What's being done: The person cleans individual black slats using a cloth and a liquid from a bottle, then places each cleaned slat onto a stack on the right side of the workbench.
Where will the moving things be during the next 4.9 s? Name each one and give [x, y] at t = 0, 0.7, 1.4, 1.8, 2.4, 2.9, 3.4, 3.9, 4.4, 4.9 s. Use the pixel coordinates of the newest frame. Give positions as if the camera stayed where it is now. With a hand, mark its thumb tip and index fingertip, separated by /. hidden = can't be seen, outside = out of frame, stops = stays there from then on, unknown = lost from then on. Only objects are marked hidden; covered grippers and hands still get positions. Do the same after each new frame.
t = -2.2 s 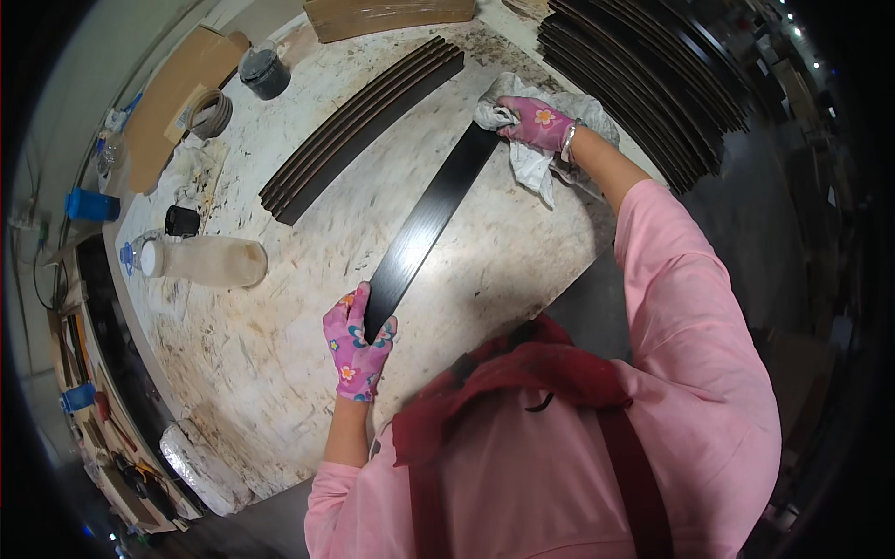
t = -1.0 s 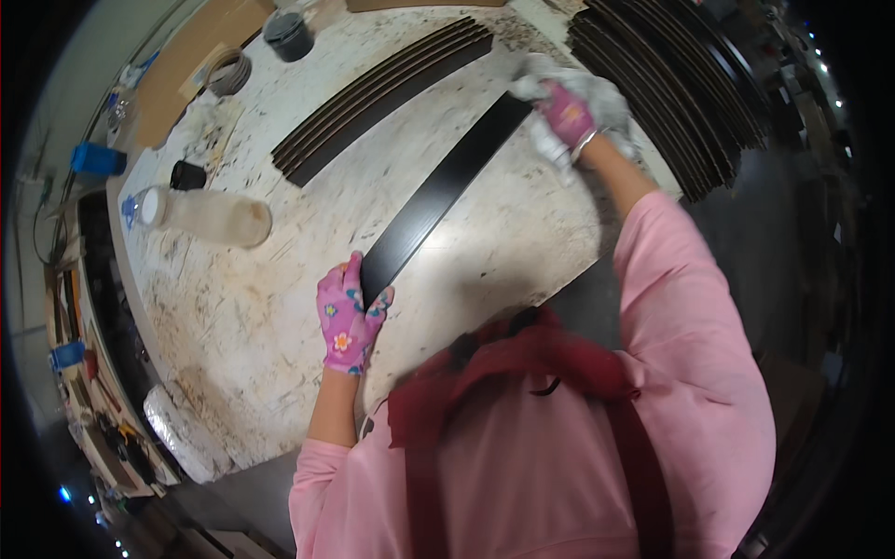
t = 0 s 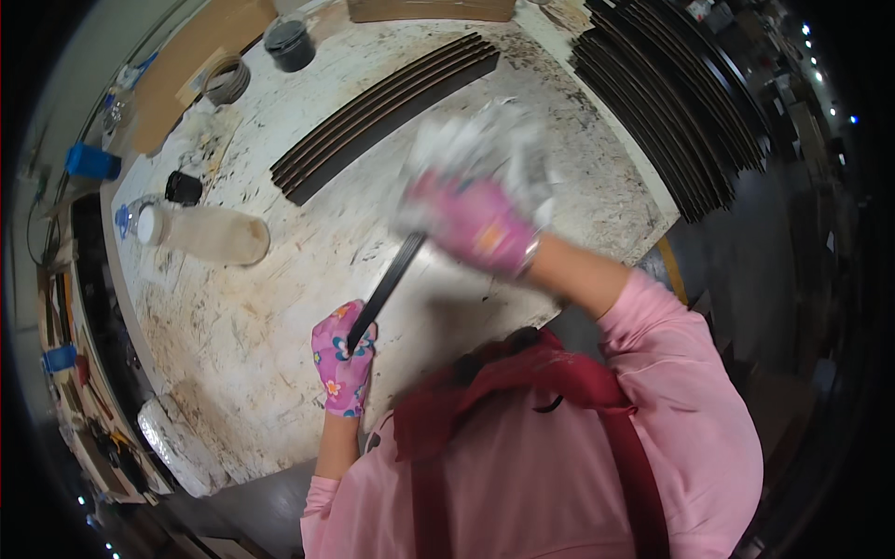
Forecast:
black wooden slat: [415, 238] [430, 222] [417, 226] [430, 226] [421, 232] [420, 230] [423, 229] [433, 213] stops
crumpled white cloth: [475, 161] [565, 115] [428, 238] [560, 118] [517, 146] [497, 164] [553, 162] [617, 151] [536, 221] [547, 249]
clear plastic bottle with white cap: [204, 233] [204, 233] [204, 233] [204, 233] [204, 233] [204, 233] [204, 233] [204, 233] [340, 190] [490, 223]
left hand: [364, 331]/[360, 310] [366, 330]/[361, 310] [367, 333]/[358, 309] [359, 321]/[353, 298] [360, 331]/[351, 300] [360, 333]/[353, 297] [357, 321]/[365, 300] [231, 290]/[184, 271] [325, 220]/[290, 157] [448, 199]/[508, 177]
right hand: [444, 195]/[435, 180] [562, 75]/[561, 57] [394, 280]/[371, 266] [536, 73]/[534, 56] [485, 170]/[469, 146] [468, 190]/[457, 168] [550, 166]/[564, 130] [648, 166]/[631, 152] [581, 229]/[566, 223] [580, 249]/[566, 240]

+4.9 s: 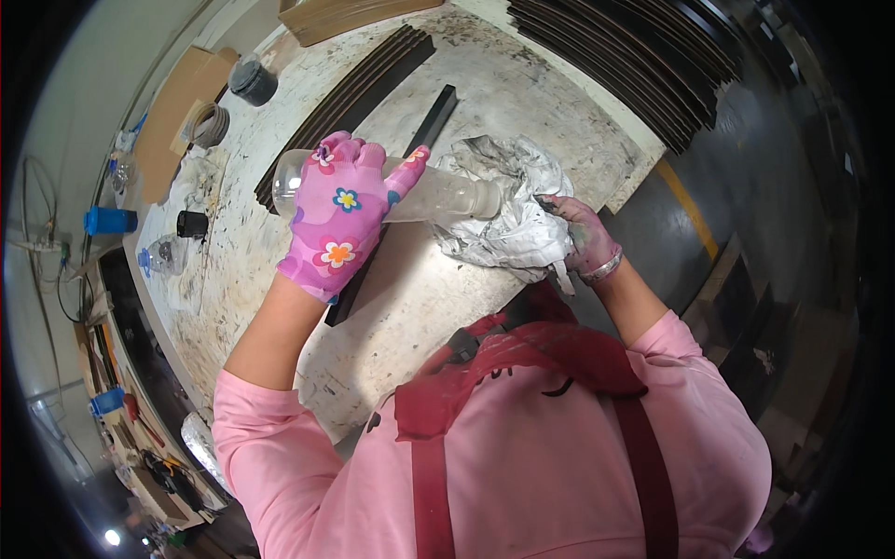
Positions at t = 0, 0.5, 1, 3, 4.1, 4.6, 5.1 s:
black wooden slat: [396, 196] [396, 196] [396, 196] [390, 213] [411, 198] [405, 200] [402, 200]
crumpled white cloth: [510, 210] [512, 212] [531, 186] [417, 127] [478, 83] [456, 91] [518, 76]
clear plastic bottle with white cap: [392, 191] [384, 194] [258, 198] [214, 252] stops
left hand: [371, 182]/[419, 149] [372, 191]/[416, 151] [277, 226]/[234, 195] [356, 313]/[338, 290] [366, 316]/[359, 300] [362, 307]/[366, 311] [363, 305]/[354, 298]
right hand: [545, 201]/[528, 196] [548, 198]/[529, 194] [591, 174]/[567, 167] [417, 148]/[404, 125] [477, 91]/[475, 67] [437, 120]/[421, 100] [496, 57]/[506, 37]

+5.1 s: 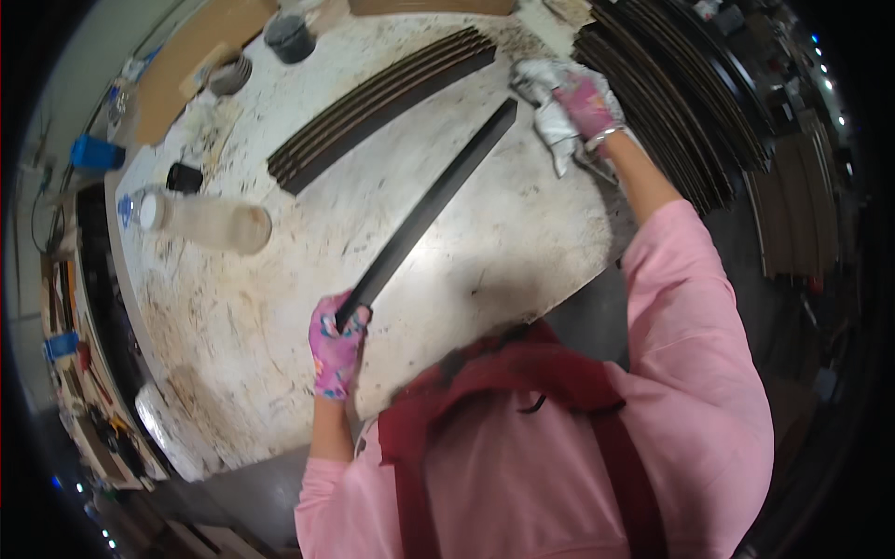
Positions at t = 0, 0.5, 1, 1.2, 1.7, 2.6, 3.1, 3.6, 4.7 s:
black wooden slat: [425, 210] [421, 226] [412, 241] [427, 228] [439, 212] [437, 209] [442, 202] [466, 171] [678, 120]
crumpled white cloth: [564, 112] [436, 201] [460, 186] [494, 166] [572, 123] [576, 119] [588, 141] [595, 174] [583, 176]
left hand: [362, 309]/[352, 299] [367, 310]/[378, 304] [357, 306]/[377, 306] [365, 302]/[376, 301] [374, 303]/[383, 297] [366, 311]/[370, 303] [436, 253]/[395, 209] [453, 237]/[443, 204] [641, 82]/[683, 77]
right hand: [549, 88]/[561, 70] [425, 215]/[405, 186] [425, 205]/[423, 177] [447, 194]/[441, 167] [527, 107]/[530, 88] [546, 102]/[553, 82] [571, 144]/[590, 126] [577, 192]/[591, 171] [557, 205]/[574, 175]

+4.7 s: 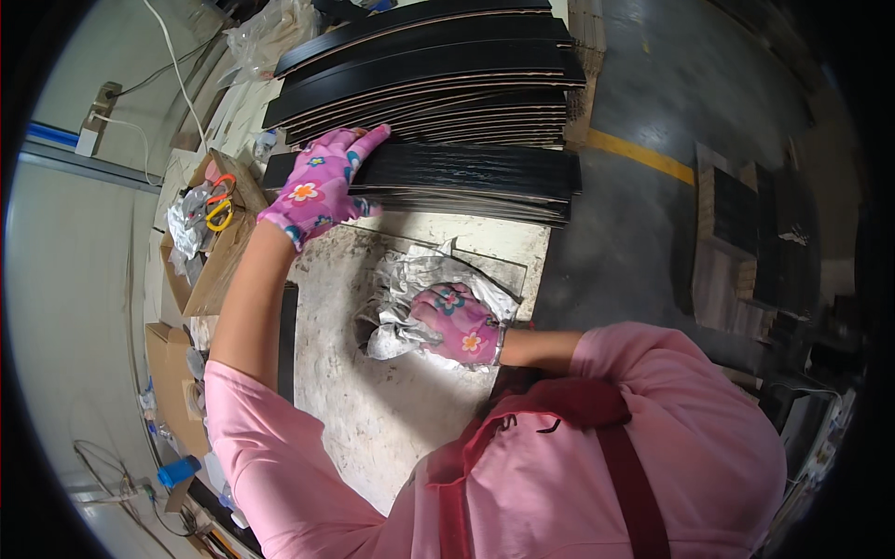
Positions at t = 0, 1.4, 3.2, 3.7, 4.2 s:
black wooden slat: [434, 169] [398, 167] stops
black wooden slat: [287, 349] [289, 367] [365, 416] [358, 417] [358, 436]
crumpled white cloth: [427, 300] [428, 297] [384, 314] [406, 324] [409, 357]
left hand: [364, 195]/[386, 128] [300, 407]/[272, 392] [379, 474]/[349, 470] [382, 484]/[351, 480] [284, 478]/[259, 491]
right hand: [426, 348]/[416, 315] [437, 323]/[420, 304] [373, 324]/[368, 314] [402, 331]/[381, 299] [411, 364]/[407, 343]

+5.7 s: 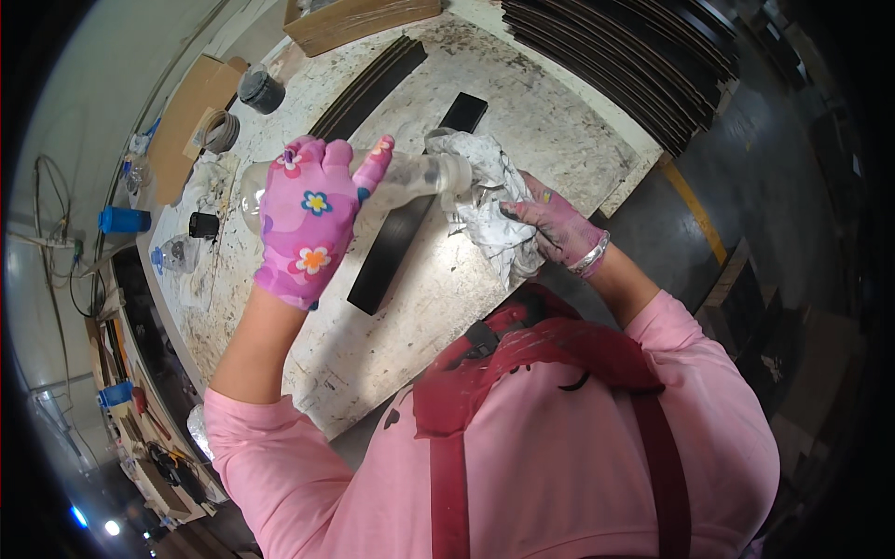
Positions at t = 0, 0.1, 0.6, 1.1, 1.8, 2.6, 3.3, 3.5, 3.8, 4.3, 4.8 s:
black wooden slat: [408, 212] [408, 212] [408, 212] [408, 212] [414, 198] [415, 196] [423, 191] [418, 191] [419, 192] [411, 201] [421, 197]
crumpled white cloth: [492, 203] [486, 209] [516, 196] [545, 104] [450, 131] [473, 114] [504, 94] [493, 108] [503, 106] [488, 88] [501, 103]
clear plastic bottle with white cap: [358, 186] [359, 183] [288, 194] [220, 243] stops
left hand: [336, 191]/[389, 142] [342, 193]/[389, 143] [303, 229]/[265, 198] [249, 251]/[217, 250] [405, 275]/[372, 244] [404, 276]/[372, 245] [405, 276]/[375, 245] [406, 275]/[375, 244] [405, 277]/[375, 246] [391, 302]/[355, 269] [384, 304]/[363, 272]
right hand: [502, 207]/[491, 170] [500, 212]/[486, 178] [563, 189]/[539, 186] [550, 91]/[558, 69] [454, 139]/[452, 136] [485, 121]/[474, 104] [487, 117]/[482, 101] [486, 122]/[481, 106] [488, 121]/[494, 112] [483, 105]/[479, 79] [469, 130]/[471, 118]

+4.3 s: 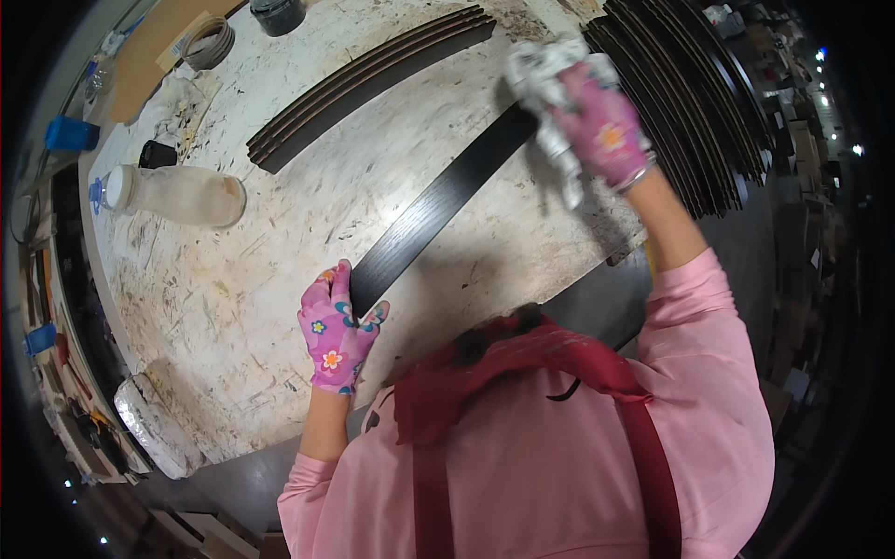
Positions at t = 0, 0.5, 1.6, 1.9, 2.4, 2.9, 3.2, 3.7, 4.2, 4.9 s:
black wooden slat: [442, 200] [449, 197] [429, 213] [435, 199] [432, 198] [429, 230] [431, 212] [426, 226] [422, 226] [428, 216]
crumpled white cloth: [562, 105] [555, 119] [507, 147] [508, 138] [613, 126] [508, 102] [392, 266] [439, 223] [438, 219] [506, 103]
left hand: [378, 303]/[344, 258] [367, 302]/[352, 262] [379, 305]/[316, 262] [368, 303]/[317, 265] [346, 305]/[375, 292] [363, 324]/[390, 320] [358, 327]/[380, 322] [358, 313]/[384, 309] [370, 318]/[378, 312] [362, 341]/[372, 333]
right hand: [551, 120]/[555, 90] [512, 133]/[516, 121] [473, 187]/[472, 165] [486, 169]/[478, 151] [607, 108]/[609, 95] [459, 137]/[454, 127] [418, 276]/[397, 252] [435, 275]/[422, 259] [421, 266]/[410, 239] [486, 106]/[478, 88]

